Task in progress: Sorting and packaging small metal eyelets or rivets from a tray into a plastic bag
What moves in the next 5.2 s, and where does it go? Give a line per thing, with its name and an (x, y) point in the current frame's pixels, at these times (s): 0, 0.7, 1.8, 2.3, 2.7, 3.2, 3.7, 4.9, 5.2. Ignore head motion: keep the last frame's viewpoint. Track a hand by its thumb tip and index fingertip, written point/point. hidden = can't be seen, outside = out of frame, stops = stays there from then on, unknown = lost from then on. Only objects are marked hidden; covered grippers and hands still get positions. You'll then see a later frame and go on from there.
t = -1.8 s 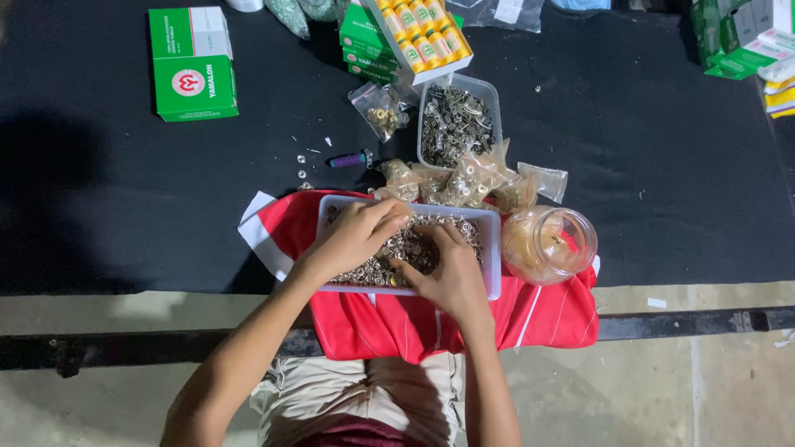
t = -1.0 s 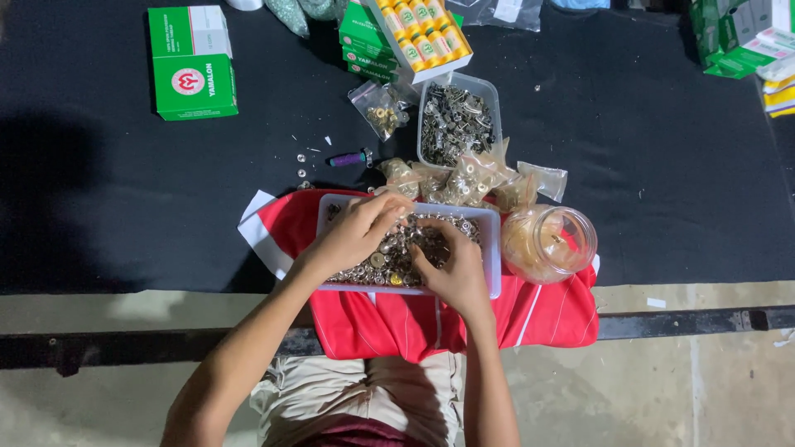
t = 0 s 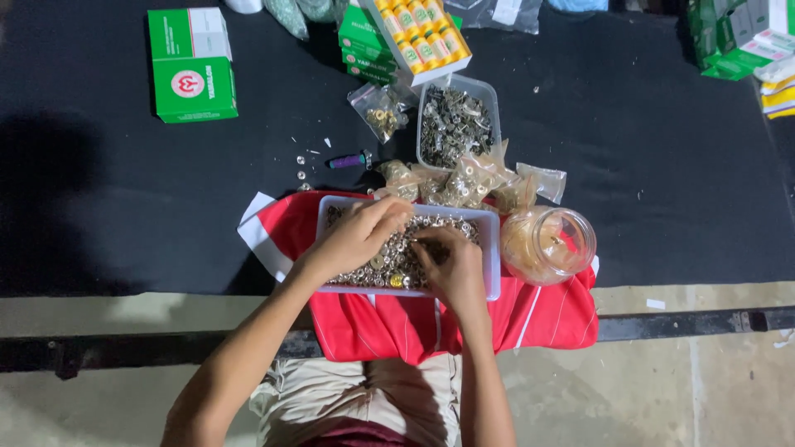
small clear plastic bag of metal eyelets: (393, 217) (391, 228) (402, 235) (399, 226) (395, 217) (391, 218) (384, 212) (394, 218) (393, 223)
left hand: (402, 219)/(412, 213) (407, 246)/(407, 217) (411, 232)/(416, 235) (420, 248)/(421, 204) (413, 228)/(410, 206) (411, 233)/(406, 205) (406, 218)/(403, 199) (417, 244)/(413, 197) (415, 243)/(421, 205)
right hand: (411, 249)/(411, 238) (409, 250)/(408, 241) (430, 237)/(432, 229) (437, 232)/(434, 218) (418, 250)/(427, 229) (432, 241)/(435, 227) (423, 256)/(411, 238) (411, 248)/(408, 240) (424, 239)/(420, 230)

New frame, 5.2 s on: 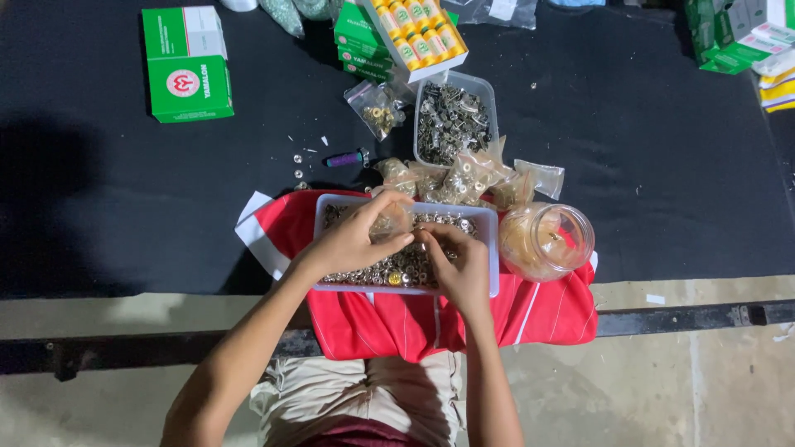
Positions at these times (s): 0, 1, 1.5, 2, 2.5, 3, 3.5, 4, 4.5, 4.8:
small clear plastic bag of metal eyelets: (390, 220) (396, 234) (395, 234) (391, 222) (348, 189) (341, 198) (384, 210) (390, 224) (392, 225) (395, 228)
left hand: (413, 240)/(419, 202) (406, 253)/(422, 214) (395, 251)/(419, 216) (404, 233)/(408, 210) (353, 190)/(350, 167) (331, 190)/(334, 158) (398, 221)/(407, 192) (405, 243)/(409, 204) (407, 242)/(415, 208) (409, 244)/(415, 215)
right hand: (421, 236)/(417, 227) (421, 241)/(415, 232) (417, 240)/(414, 234) (438, 234)/(435, 226) (385, 256)/(384, 236) (334, 281)/(332, 257) (395, 251)/(394, 239) (415, 239)/(414, 228) (423, 232)/(417, 228) (423, 229)/(424, 223)

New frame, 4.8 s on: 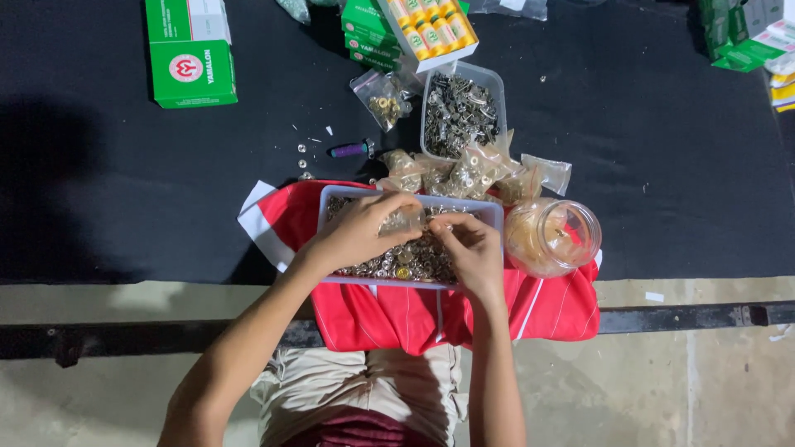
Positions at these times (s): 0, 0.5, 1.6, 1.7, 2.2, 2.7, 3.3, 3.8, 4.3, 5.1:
small clear plastic bag of metal eyelets: (401, 221) (401, 226) (400, 222) (402, 223) (403, 229) (401, 222) (401, 224) (405, 237) (400, 224) (397, 226)
left hand: (416, 237)/(422, 208) (415, 244)/(420, 213) (408, 238)/(418, 211) (410, 240)/(418, 212) (412, 245)/(419, 214) (411, 239)/(418, 208) (408, 238)/(418, 210) (413, 255)/(428, 221) (409, 242)/(424, 210) (412, 235)/(428, 226)
right hand: (429, 223)/(431, 216) (429, 227)/(427, 219) (428, 227)/(430, 214) (428, 227)/(428, 216) (420, 231)/(425, 218) (441, 220)/(439, 206) (452, 207)/(433, 233) (432, 219)/(435, 259) (417, 234)/(429, 228) (417, 233)/(417, 228)

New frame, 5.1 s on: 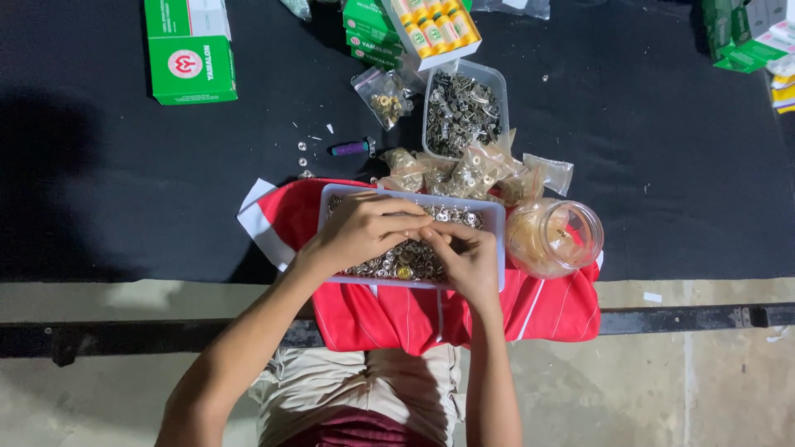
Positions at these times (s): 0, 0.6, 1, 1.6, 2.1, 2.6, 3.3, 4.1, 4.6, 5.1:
left hand: (415, 235)/(431, 225) (415, 232)/(421, 223) (420, 233)/(419, 229) (421, 236)/(423, 224) (422, 238)/(427, 224) (420, 226)/(423, 215) (416, 222)/(421, 211) (413, 223)/(413, 214) (417, 227)/(415, 218) (416, 227)/(423, 216)
right hand: (420, 232)/(420, 227) (422, 231)/(421, 224) (420, 235)/(421, 226) (420, 234)/(421, 228) (429, 229)/(429, 219) (447, 238)/(440, 217) (435, 226)/(439, 208) (423, 236)/(434, 201) (430, 225)/(444, 208) (439, 235)/(428, 215)

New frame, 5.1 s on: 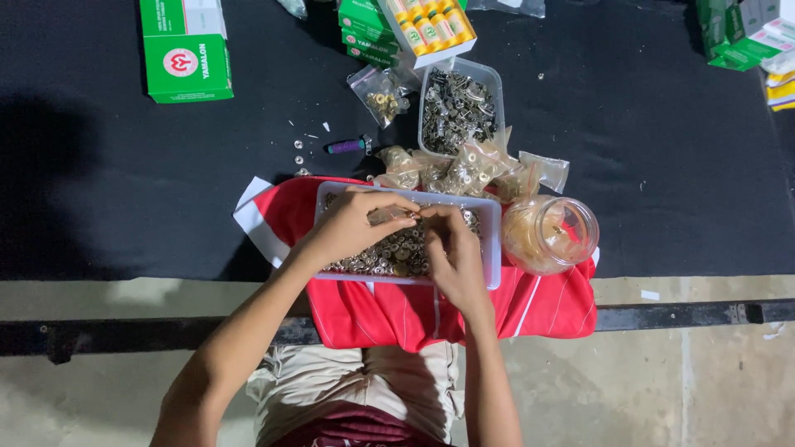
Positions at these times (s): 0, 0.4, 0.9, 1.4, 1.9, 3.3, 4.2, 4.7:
small clear plastic bag of metal eyelets: (388, 216) (387, 217) (385, 213) (394, 211) (391, 199) (402, 219) (389, 201) (397, 208)
left hand: (410, 224)/(417, 213) (415, 226)/(418, 222) (413, 226)/(420, 217) (401, 193)/(425, 189) (406, 213)/(410, 180) (407, 238)/(417, 178) (401, 216)/(400, 186) (413, 238)/(409, 189)
right hand: (433, 232)/(423, 212) (413, 232)/(420, 217) (418, 233)/(421, 219) (470, 224)/(452, 221) (425, 258)/(422, 248) (478, 224)/(463, 189) (432, 231)/(428, 213) (430, 232)/(431, 209)

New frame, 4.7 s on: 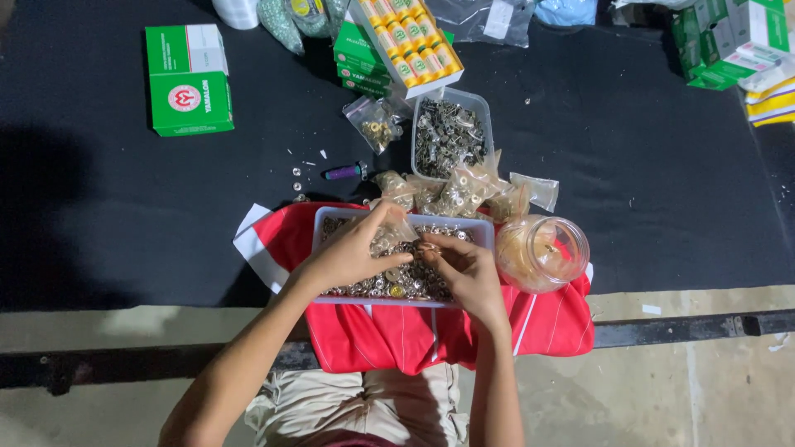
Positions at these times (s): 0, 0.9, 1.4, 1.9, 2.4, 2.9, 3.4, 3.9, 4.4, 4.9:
small clear plastic bag of metal eyelets: (391, 233) (390, 258) (386, 258) (390, 246) (378, 227) (376, 210) (389, 225) (386, 234) stops
left hand: (408, 262)/(403, 214) (406, 276)/(410, 257) (408, 276)/(413, 258) (414, 265)/(407, 244) (388, 225)/(387, 208) (392, 223)/(380, 212) (382, 221)/(380, 211) (410, 249)/(403, 221) (408, 253)/(395, 217) (407, 253)/(404, 219)
right hand: (424, 255)/(425, 232) (418, 276)/(420, 262) (427, 264)/(435, 256) (443, 255)/(443, 243) (401, 266)/(401, 246) (400, 259)/(409, 245) (416, 247)/(410, 244) (404, 258)/(413, 242) (414, 254)/(413, 241) (416, 254)/(417, 245)

